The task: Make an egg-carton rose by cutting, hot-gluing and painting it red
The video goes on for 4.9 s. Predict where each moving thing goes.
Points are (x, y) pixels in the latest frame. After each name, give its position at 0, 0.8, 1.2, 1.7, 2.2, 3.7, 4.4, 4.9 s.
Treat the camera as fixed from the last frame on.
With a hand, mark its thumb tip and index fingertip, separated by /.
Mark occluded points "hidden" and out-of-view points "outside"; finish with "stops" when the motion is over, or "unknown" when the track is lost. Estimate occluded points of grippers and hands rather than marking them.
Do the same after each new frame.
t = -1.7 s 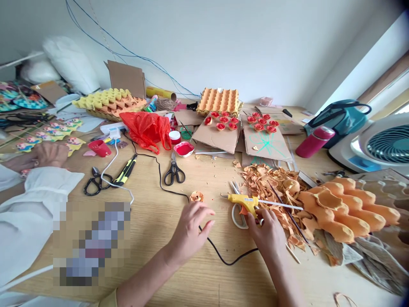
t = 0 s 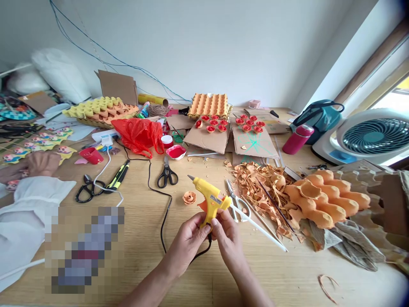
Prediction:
yellow hot glue gun: (211, 197) (165, 183) (177, 185) (209, 204) (210, 207) (158, 201) (143, 205) (116, 210)
white-handled scissors: (236, 203) (240, 202) (245, 210) (237, 219) (234, 217) (164, 202) stops
light wooden stick: (261, 219) (261, 219) (261, 219) (261, 219) (261, 219) (261, 219) (255, 213) (218, 202)
left hand: (212, 225)/(218, 217) (185, 201)/(184, 201) (197, 203)/(195, 205) (227, 227)/(216, 229) (229, 232)/(215, 237) (187, 220)/(177, 224) (171, 219)/(161, 225) (150, 221)/(140, 224)
right hand: (212, 218)/(206, 215) (240, 210)/(241, 208) (245, 217)/(239, 210) (234, 233)/(225, 219) (226, 225)/(224, 216) (275, 221)/(272, 217) (273, 230)/(274, 236) (235, 220)/(233, 227)

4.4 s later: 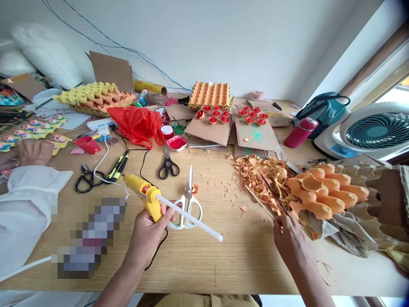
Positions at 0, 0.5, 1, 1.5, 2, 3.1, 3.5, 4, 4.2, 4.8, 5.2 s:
yellow hot glue gun: (146, 194) (118, 199) (140, 192) (139, 190) (141, 189) (141, 188) (142, 191) (138, 190) (135, 194) (161, 196) (176, 193)
white-handled scissors: (188, 201) (188, 201) (188, 201) (188, 201) (188, 201) (188, 201) (188, 201) (188, 201) (188, 201) (190, 203) (209, 195)
light wooden stick: (261, 204) (224, 193) (217, 173) (191, 155) (204, 162) (233, 177) (231, 157) (223, 176) (243, 187) (237, 195) (237, 195)
left hand: (175, 209)/(165, 215) (154, 211)/(144, 213) (167, 204)/(159, 208) (165, 201)/(159, 207) (167, 200)/(159, 208) (168, 201)/(159, 207) (168, 205)/(161, 210) (167, 206)/(155, 211) (165, 207)/(153, 214) (185, 209)/(174, 217) (194, 210)/(185, 217)
right hand: (274, 220)/(274, 226) (237, 211)/(235, 217) (223, 189)/(224, 190) (198, 169)/(202, 164) (217, 177)/(216, 179) (234, 190)/(234, 191) (228, 166)/(232, 164) (234, 192)/(231, 191) (247, 197)/(246, 197) (195, 215)/(197, 208) (211, 205)/(213, 198)

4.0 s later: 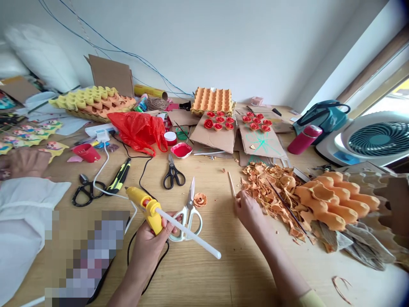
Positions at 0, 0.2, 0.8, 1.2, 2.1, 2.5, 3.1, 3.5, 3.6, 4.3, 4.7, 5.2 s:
yellow hot glue gun: (146, 206) (143, 210) (171, 211) (186, 208) (180, 203) (211, 196) (245, 201) (245, 200) (244, 201) (240, 196) (228, 194) (206, 193)
white-handled scissors: (189, 213) (189, 213) (204, 219) (223, 209) (253, 209) stops
light wooden stick: (232, 186) (254, 197) (250, 207) (250, 207) hidden hidden hidden hidden hidden hidden hidden hidden
left hand: (178, 223)/(164, 229) (177, 224)/(162, 231) (197, 226)/(186, 235) (207, 226)/(197, 234) (197, 224)/(189, 231) (223, 224)/(220, 226) (204, 210)/(204, 191) (203, 203)/(204, 188) (203, 202)/(204, 186) (201, 202)/(203, 189) (230, 220)/(231, 219) (212, 217)/(214, 216)
right hand: (243, 202)/(240, 201) (257, 207)/(256, 207) (207, 231)/(209, 222) (222, 219)/(223, 210) (230, 177)/(231, 177) (222, 215)/(210, 209) (242, 211)/(231, 201) (244, 207)/(233, 201) (245, 207)/(232, 203) (245, 197)/(230, 195) (234, 197)/(217, 194) (210, 196)/(194, 195)

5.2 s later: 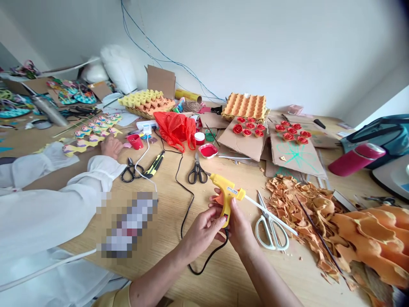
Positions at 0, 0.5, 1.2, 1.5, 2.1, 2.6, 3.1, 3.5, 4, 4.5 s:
yellow hot glue gun: (228, 193) (184, 172) (196, 171) stops
long dark paintbrush: (320, 238) (320, 238) (320, 238) (320, 238) (312, 222) (315, 227) (319, 228) (323, 230) (269, 220) (264, 247)
small dish of red paint: (208, 151) (208, 151) (208, 151) (208, 151) (208, 151) (208, 151) (210, 148) (208, 148) (221, 169) (240, 230)
left hand: (231, 216)/(232, 217) (186, 191)/(188, 193) (200, 175)/(195, 182) (200, 178)/(193, 182) (201, 186)/(200, 181) (214, 154)/(205, 140) (216, 156)/(208, 140) (212, 154)/(207, 137) (225, 184)/(225, 152) (238, 249)/(250, 207)
right hand: (232, 196)/(216, 192) (196, 213)/(194, 202) (210, 249)/(203, 243) (226, 248)/(218, 239) (321, 230)/(324, 232) (317, 235)/(320, 239) unknown

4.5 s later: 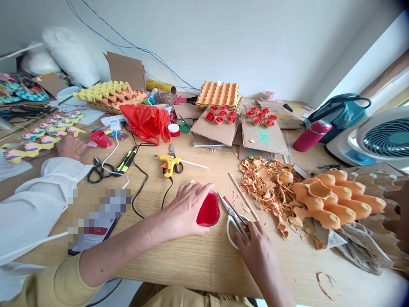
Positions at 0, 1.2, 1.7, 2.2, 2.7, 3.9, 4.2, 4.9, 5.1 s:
orange egg-carton rose: (193, 187) (193, 187) (193, 187) (193, 187) (193, 187) (193, 187) (193, 184) (204, 190) (204, 191)
long dark paintbrush: (235, 222) (258, 203) (284, 214) (284, 231) (229, 241) (292, 207) (291, 196) (273, 201) (267, 201)
small dish of red paint: (208, 210) (232, 208) (236, 203) (230, 202) stops
left hand: (206, 227)/(216, 188) (231, 226)/(239, 192) (237, 226)/(241, 184) (226, 209)/(224, 224) (219, 217)/(224, 221) (200, 200)/(195, 174) (197, 190)/(195, 175) (209, 199)/(206, 183) (209, 199)/(206, 182)
right hand: (241, 230)/(240, 225) (255, 209)/(257, 207) (283, 208)/(281, 195) (265, 218)/(260, 213) (225, 233)/(214, 223) (271, 195)/(266, 192) (259, 194)/(253, 193) (244, 203)/(241, 205) (241, 204)/(238, 208)

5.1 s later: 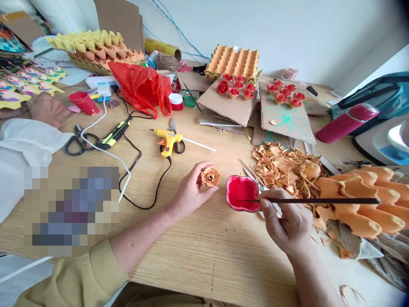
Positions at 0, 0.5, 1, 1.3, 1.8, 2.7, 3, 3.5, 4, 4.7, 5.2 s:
orange egg-carton rose: (210, 177) (211, 179) (212, 181) (214, 184) (215, 186) (215, 187) (215, 187) (213, 186) (213, 183) stops
long dark paintbrush: (308, 200) (308, 200) (307, 206) (309, 194) (295, 215) (283, 230) (271, 235) (270, 236) (287, 227) (308, 214) (294, 207)
left hand: (216, 187)/(213, 167) (215, 190)/(214, 169) (216, 192)/(216, 173) (218, 195)/(218, 175) (223, 199)/(219, 177) (224, 199)/(218, 179) (223, 198)/(219, 179) (220, 194)/(218, 178) (219, 194)/(216, 176) (214, 191)/(215, 171) (215, 191)/(215, 174)
right hand: (262, 200)/(258, 204) (262, 201)/(257, 204) (276, 203)/(269, 202) (284, 190)/(277, 192) (271, 208)/(262, 199) (255, 217)/(247, 207) (250, 228)/(242, 216) (250, 229)/(241, 216) (267, 220)/(254, 211) (262, 207)/(256, 210) (271, 201)/(261, 204)

